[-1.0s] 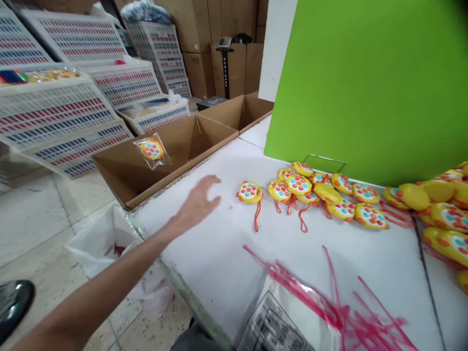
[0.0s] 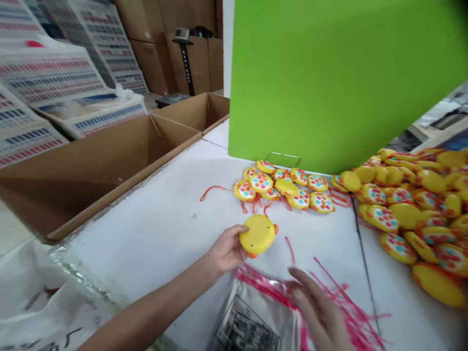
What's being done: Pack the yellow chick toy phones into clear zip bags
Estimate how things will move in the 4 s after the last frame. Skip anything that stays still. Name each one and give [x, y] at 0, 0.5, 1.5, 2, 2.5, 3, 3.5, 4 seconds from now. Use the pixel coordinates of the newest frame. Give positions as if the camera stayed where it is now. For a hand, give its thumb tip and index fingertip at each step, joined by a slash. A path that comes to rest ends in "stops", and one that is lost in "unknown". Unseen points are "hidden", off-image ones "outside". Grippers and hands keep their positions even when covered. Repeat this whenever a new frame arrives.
yellow chick toy phone: [257, 234] [285, 269] [304, 312] [295, 298] [281, 301] outside [269, 349] [274, 335]
clear zip bag: hidden hidden hidden outside [257, 339] [263, 344] [266, 341] [273, 328]
left hand: [252, 231]/[261, 230] [266, 314]/[274, 299] [265, 321]/[270, 303] [268, 315]/[265, 314] [247, 279]/[249, 278] [259, 286]/[258, 291] [258, 295]/[268, 305] [256, 286]/[257, 291]
right hand: [290, 284]/[289, 265] [289, 281]/[298, 264] [316, 321]/[312, 300] [304, 313]/[301, 291] [293, 315]/[294, 286] [277, 305]/[278, 317] [274, 287]/[272, 292] outside/[389, 349]

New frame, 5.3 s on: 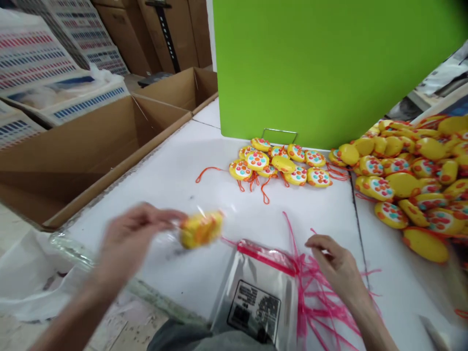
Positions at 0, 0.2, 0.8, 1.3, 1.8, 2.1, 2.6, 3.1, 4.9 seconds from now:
yellow chick toy phone: [201, 229] [96, 118] hidden hidden hidden hidden hidden hidden hidden
clear zip bag: [199, 227] [100, 120] hidden hidden hidden hidden hidden hidden hidden
yellow chick toy phone: [295, 175] [295, 175] [308, 186] [290, 244] [277, 304] [271, 260] [266, 276] [255, 316] [261, 320]
clear zip bag: hidden hidden hidden hidden hidden [263, 309] [251, 307] [251, 309] [260, 312]
left hand: [175, 223]/[165, 225] [190, 222]/[191, 213] [264, 282]/[266, 282] [264, 284]/[266, 279] [261, 283]/[266, 279] [263, 290]/[268, 284] [246, 261]/[250, 268] [253, 264]/[259, 268] [250, 270]/[251, 271]
right hand: [314, 248]/[306, 248] [309, 203]/[312, 189] [307, 194]/[307, 186] [295, 255]/[296, 238] [292, 324]/[285, 288] [281, 276]/[287, 251] [285, 284]/[280, 257] [263, 267]/[255, 262] [395, 331]/[387, 302]

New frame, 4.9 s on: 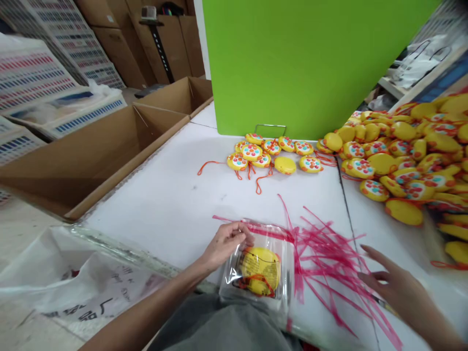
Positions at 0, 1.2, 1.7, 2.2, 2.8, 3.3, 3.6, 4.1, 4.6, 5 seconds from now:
yellow chick toy phone: [260, 271] [251, 266] [55, 132] hidden hidden hidden hidden hidden hidden hidden
clear zip bag: [259, 267] [251, 261] [60, 133] hidden hidden hidden hidden hidden hidden hidden
yellow chick toy phone: [285, 166] [285, 166] [285, 166] [277, 169] [256, 204] [266, 222] [275, 224] [287, 228] [281, 218] [272, 207]
wooden-handled craft knife: [382, 303] hidden hidden hidden hidden hidden [400, 310] [397, 311] [356, 260] [291, 222]
left hand: [249, 235]/[250, 238] [228, 244]/[218, 243] [246, 242]/[253, 233] [265, 247]/[268, 241] [248, 197]/[251, 192] [260, 213]/[266, 206] [271, 217]/[273, 207] [286, 218]/[283, 209] [278, 209]/[279, 201] [270, 197]/[273, 189]
right hand: [372, 273]/[368, 255] [335, 292]/[317, 276] [321, 207]/[319, 202] [276, 165]/[282, 160] [261, 206]/[271, 187] [367, 265]/[361, 262] [431, 330]/[425, 323] [399, 315]/[397, 319] [342, 266]/[341, 254] [295, 224]/[289, 224]

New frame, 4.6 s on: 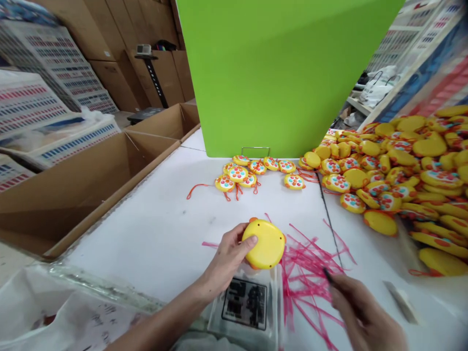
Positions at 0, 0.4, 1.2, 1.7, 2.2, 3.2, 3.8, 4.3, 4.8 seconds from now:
yellow chick toy phone: [263, 244] [254, 234] [248, 230] [248, 229] [247, 228] [244, 228] stops
wooden-handled craft knife: [332, 281] [279, 253] [295, 303] [276, 263] [274, 259] [269, 261] [269, 253] [270, 248] [269, 262]
left hand: [258, 236]/[261, 227] [250, 226]/[254, 216] [243, 221]/[247, 213] [243, 221]/[248, 215] [242, 222]/[245, 213] [240, 224]/[242, 214] [240, 228]/[241, 219] [239, 229]/[240, 220] [237, 223]/[241, 218]
right hand: [320, 287]/[319, 275] [274, 250]/[270, 250] [278, 268]/[275, 251] [263, 252]/[262, 253] [259, 250]/[262, 263] [255, 253]/[260, 266] [259, 243]/[262, 253] [258, 243]/[261, 254] [253, 252]/[257, 264]

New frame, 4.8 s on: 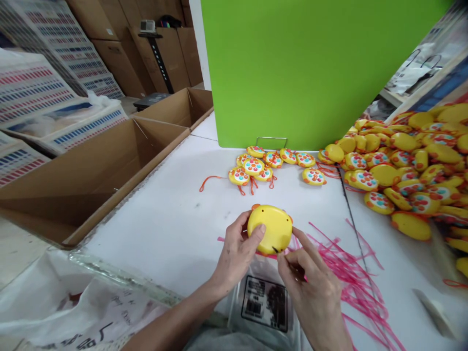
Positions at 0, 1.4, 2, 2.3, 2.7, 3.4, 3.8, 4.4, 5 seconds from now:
yellow chick toy phone: [270, 230] [276, 242] [284, 253] [287, 297] [283, 338] [301, 242] [295, 277] [285, 260] [277, 286]
clear zip bag: hidden hidden hidden hidden hidden [275, 304] [275, 304] [273, 307] [265, 306]
wooden-handled craft knife: [284, 257] hidden [420, 328] stops
left hand: [265, 224]/[266, 216] [264, 229]/[268, 225] [274, 256]/[272, 233] [277, 316]/[281, 284] outside/[287, 318] [273, 283]/[275, 272] [271, 280]/[273, 271] [275, 289]/[276, 284] [256, 263]/[258, 270]
right hand: [283, 256]/[286, 269] [359, 275]/[361, 258] [313, 262]/[299, 256] [296, 311]/[301, 270] [291, 349]/[292, 324] [313, 246]/[307, 235] [305, 282]/[304, 265] [294, 270]/[293, 250] [291, 285]/[281, 265]

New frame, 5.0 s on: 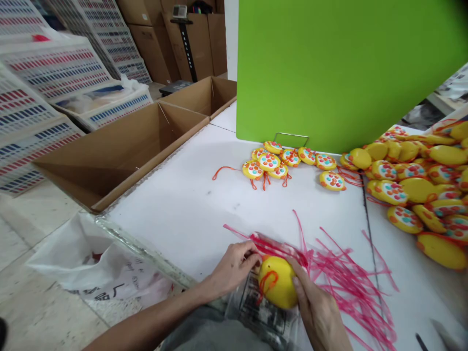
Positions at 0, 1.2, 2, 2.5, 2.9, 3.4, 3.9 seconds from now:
yellow chick toy phone: [279, 282] [270, 301] [271, 302] [269, 297] stops
clear zip bag: [265, 297] [270, 296] [271, 293] [270, 290] [269, 291] [268, 287] [273, 291]
pink plastic strip: hidden hidden hidden [271, 232] [264, 222] [362, 252] hidden
right hand: [293, 283]/[285, 262] [295, 264]/[292, 262] [362, 288]/[362, 288] [304, 260]/[303, 249] [262, 223]/[267, 222] [361, 257]/[359, 260] [356, 315]/[357, 314]

